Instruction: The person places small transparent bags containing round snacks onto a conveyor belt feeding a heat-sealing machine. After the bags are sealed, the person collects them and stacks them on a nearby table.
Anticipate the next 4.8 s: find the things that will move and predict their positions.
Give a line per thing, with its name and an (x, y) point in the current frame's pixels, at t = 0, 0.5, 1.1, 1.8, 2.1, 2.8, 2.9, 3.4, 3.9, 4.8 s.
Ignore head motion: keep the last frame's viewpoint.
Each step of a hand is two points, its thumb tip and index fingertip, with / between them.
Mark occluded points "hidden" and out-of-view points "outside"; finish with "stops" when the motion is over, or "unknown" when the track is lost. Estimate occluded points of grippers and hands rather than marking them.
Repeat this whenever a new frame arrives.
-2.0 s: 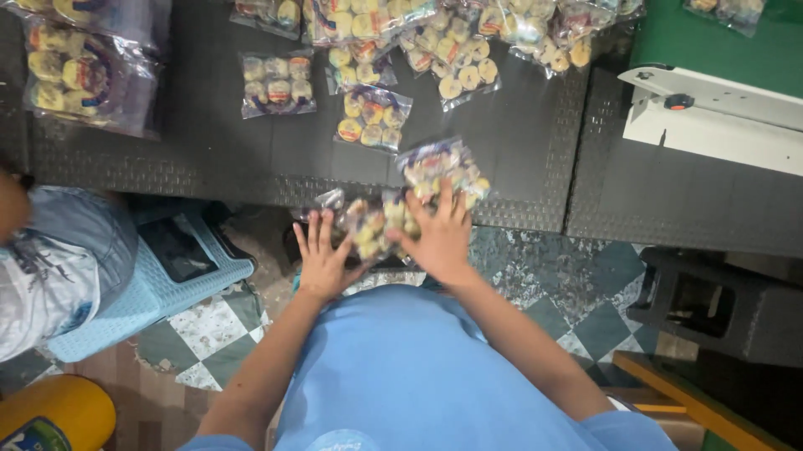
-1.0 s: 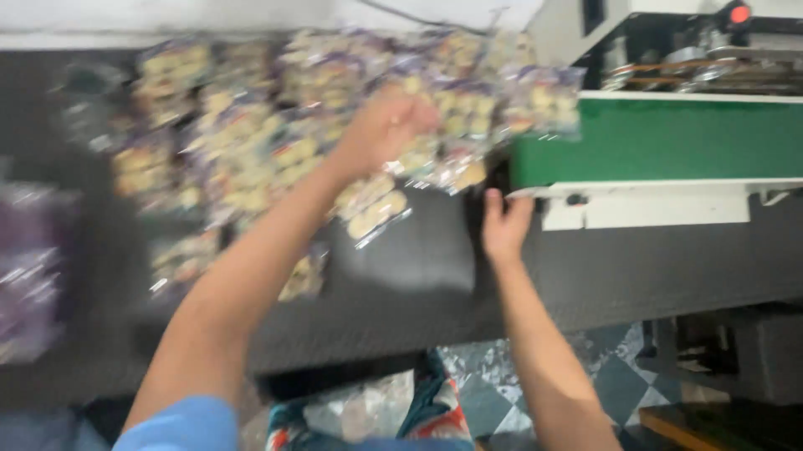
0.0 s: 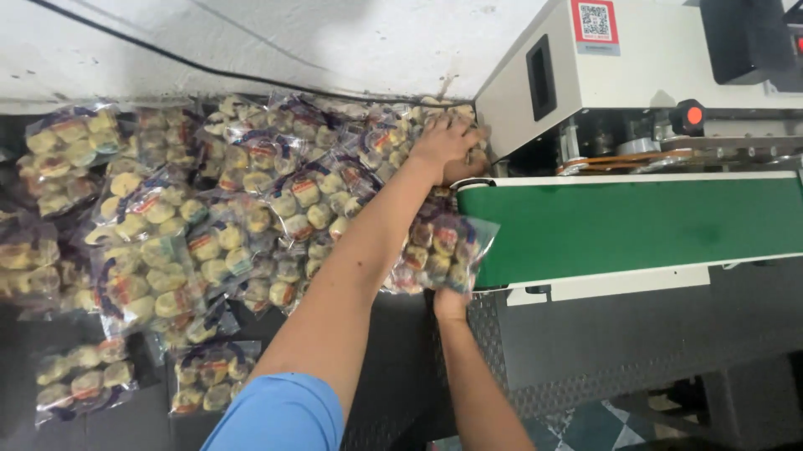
clear bag of round snacks: (84, 380) (84, 380) (84, 380) (84, 380) (84, 380) (114, 418) (132, 443) hidden hidden hidden
clear bag of round snacks: (213, 378) (213, 378) (213, 378) (213, 378) (213, 378) (202, 442) outside hidden hidden hidden
clear bag of round snacks: (445, 251) (397, 310) (356, 355) outside hidden hidden hidden hidden hidden hidden
clear bag of round snacks: hidden hidden hidden (340, 329) (340, 329) (328, 368) (336, 393) hidden hidden hidden
bunch of clear snack bags: hidden hidden hidden hidden hidden hidden hidden (249, 294) (254, 283) (295, 359)
left hand: (482, 158)/(478, 135) (459, 243)/(457, 208) outside/(344, 414) outside outside (190, 434)/(175, 398) outside/(196, 423) outside (86, 264)/(44, 246) (271, 410)/(246, 373)
right hand: (453, 266)/(465, 255) (416, 297)/(443, 278) (389, 305)/(427, 281) outside outside outside/(231, 418) outside/(234, 445) outside (411, 277)/(447, 239) (294, 419)/(326, 371)

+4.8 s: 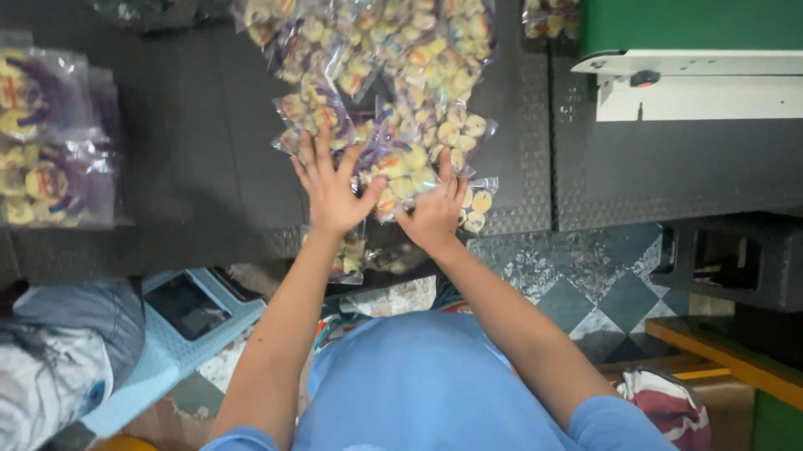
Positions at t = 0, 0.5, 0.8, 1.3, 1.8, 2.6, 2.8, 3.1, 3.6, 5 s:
bunch of clear snack bags: (389, 163) (378, 231) (367, 249) hidden hidden hidden hidden hidden hidden hidden
clear bag of round snacks: hidden (345, 137) (345, 137) (342, 132) (330, 179) hidden hidden hidden hidden hidden
clear bag of round snacks: hidden hidden hidden hidden hidden (348, 236) (336, 236) (322, 218) hidden hidden
clear bag of round snacks: hidden hidden hidden hidden hidden (380, 119) (380, 119) (380, 119) (385, 211) hidden
left hand: (385, 178)/(363, 145) (378, 267)/(374, 243) (364, 297)/(381, 278) (412, 180)/(385, 118) (382, 233)/(385, 174) (365, 308)/(370, 284) (375, 298)/(367, 287) (370, 254)/(362, 240) (371, 284)/(376, 260) outside
right hand: (396, 201)/(426, 159) (404, 286)/(400, 253) (401, 292)/(385, 278) (401, 95)/(413, 37) (378, 164)/(394, 114) (383, 290)/(372, 265) (391, 293)/(377, 277) (379, 189)/(385, 158) (378, 253)/(386, 208) outside

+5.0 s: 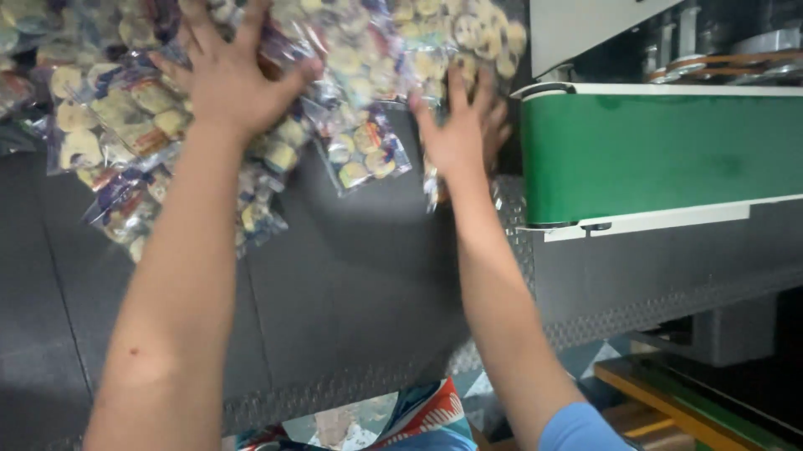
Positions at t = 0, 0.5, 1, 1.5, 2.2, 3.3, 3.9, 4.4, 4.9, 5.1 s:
left hand: (316, 68)/outside (338, 118)/(320, 122) (308, 129)/(283, 97) (552, 97)/(593, 55) (529, 78)/(520, 81) (598, 91)/(614, 76) (560, 80)/(547, 76) (539, 56)/(558, 27) (577, 65)/(610, 58) (583, 71)/(616, 57)
right hand: (417, 92)/(456, 63) (428, 167)/(453, 146) (470, 130)/(489, 107) (491, 182)/(513, 176) (500, 177)/(514, 193) (487, 178)/(500, 194) (494, 170)/(509, 178) (474, 187)/(506, 180) (479, 188)/(511, 171) (475, 189)/(501, 183)

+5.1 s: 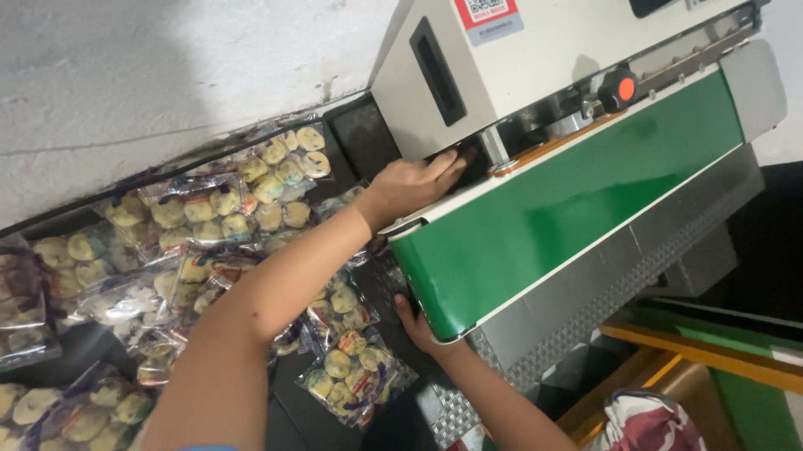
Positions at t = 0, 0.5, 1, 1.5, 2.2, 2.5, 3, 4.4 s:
clear bag of round snacks: hidden (442, 173) (409, 170) (376, 168) (371, 266) (365, 332) outside hidden
clear bag of round snacks: (356, 380) (356, 380) (356, 380) (356, 380) (356, 380) (353, 427) outside hidden
bunch of clear snack bags: hidden hidden hidden hidden hidden hidden (262, 418) outside
left hand: (441, 180)/(461, 163) (424, 185)/(426, 178) (426, 201)/(447, 167) (351, 172)/(367, 157) (405, 304)/(394, 254) (397, 387)/(397, 321) outside outside
right hand: (394, 299)/(416, 281) (399, 295)/(419, 289) (402, 296)/(417, 287) (388, 297)/(413, 289) (399, 313)/(418, 276) (381, 355)/(394, 313) outside outside

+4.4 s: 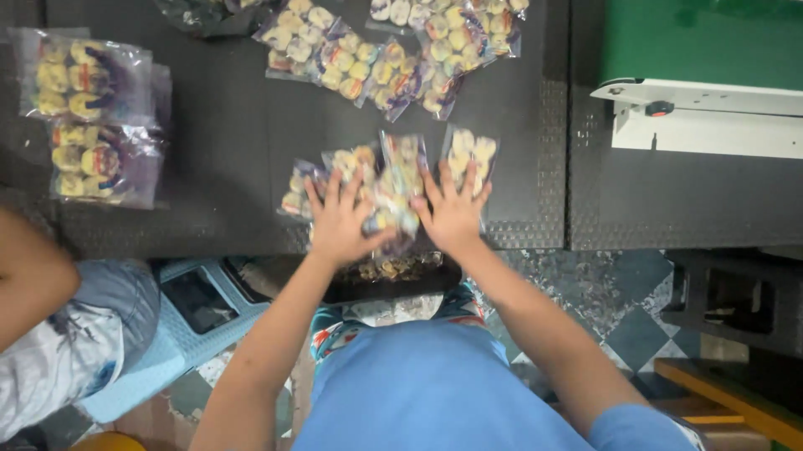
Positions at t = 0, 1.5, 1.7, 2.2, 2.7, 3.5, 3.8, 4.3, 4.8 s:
bunch of clear snack bags: hidden (440, 9) (452, 16) (445, 67) (422, 158) (403, 238) (388, 264) hidden hidden
left hand: (396, 233)/(373, 198) outside outside (489, 4)/outside (470, 128)/(462, 92) (426, 267)/(436, 230) (407, 293)/(418, 279) (365, 235)/(350, 197) (332, 245)/(304, 216)
right hand: (414, 198)/(422, 169) outside outside (491, 18)/outside (473, 142)/(501, 111) (436, 305)/(452, 272) (435, 313)/(432, 283) (416, 268)/(411, 251) (316, 6)/outside

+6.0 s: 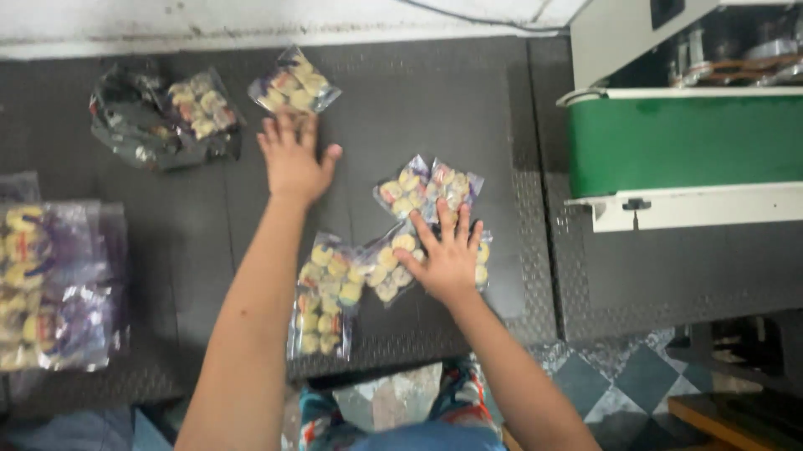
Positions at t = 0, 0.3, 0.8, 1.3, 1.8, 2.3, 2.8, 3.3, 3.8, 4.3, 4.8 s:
clear bag of round snacks: (394, 263) (398, 280) hidden hidden hidden hidden hidden hidden hidden hidden hidden
bunch of clear snack bags: (430, 192) (436, 212) (414, 324) hidden hidden hidden hidden hidden hidden hidden hidden
clear bag of round snacks: (294, 85) (346, 198) (354, 275) (359, 278) hidden hidden hidden hidden hidden hidden hidden
clear bag of round snacks: (201, 105) (201, 105) (201, 105) (201, 105) (201, 105) (222, 100) (405, 305) (409, 320) hidden hidden hidden
stack of unsealed snack bags: (44, 238) (44, 238) (44, 238) (44, 238) (44, 238) (44, 238) (44, 238) (44, 238) (45, 242) (7, 237) (19, 245)
left hand: (338, 150)/(310, 118) (370, 266)/(363, 233) (398, 415)/(390, 369) (384, 333)/(364, 295) (390, 402)/(396, 365) (293, 126)/(247, 111) (424, 360)/(419, 319) (112, 247)/(5, 226) outside/(38, 236) (31, 181)/(37, 212) (11, 284)/(28, 222)
right hand: (395, 256)/(412, 215) (401, 274)/(418, 232) (401, 387)/(400, 356) (408, 398)/(404, 381) (460, 291)/(463, 281) (462, 294)/(465, 279) (459, 291)/(463, 279) (420, 310)/(430, 278) (314, 343)/(317, 305) (80, 272)/(142, 223) (6, 266)/(99, 233)

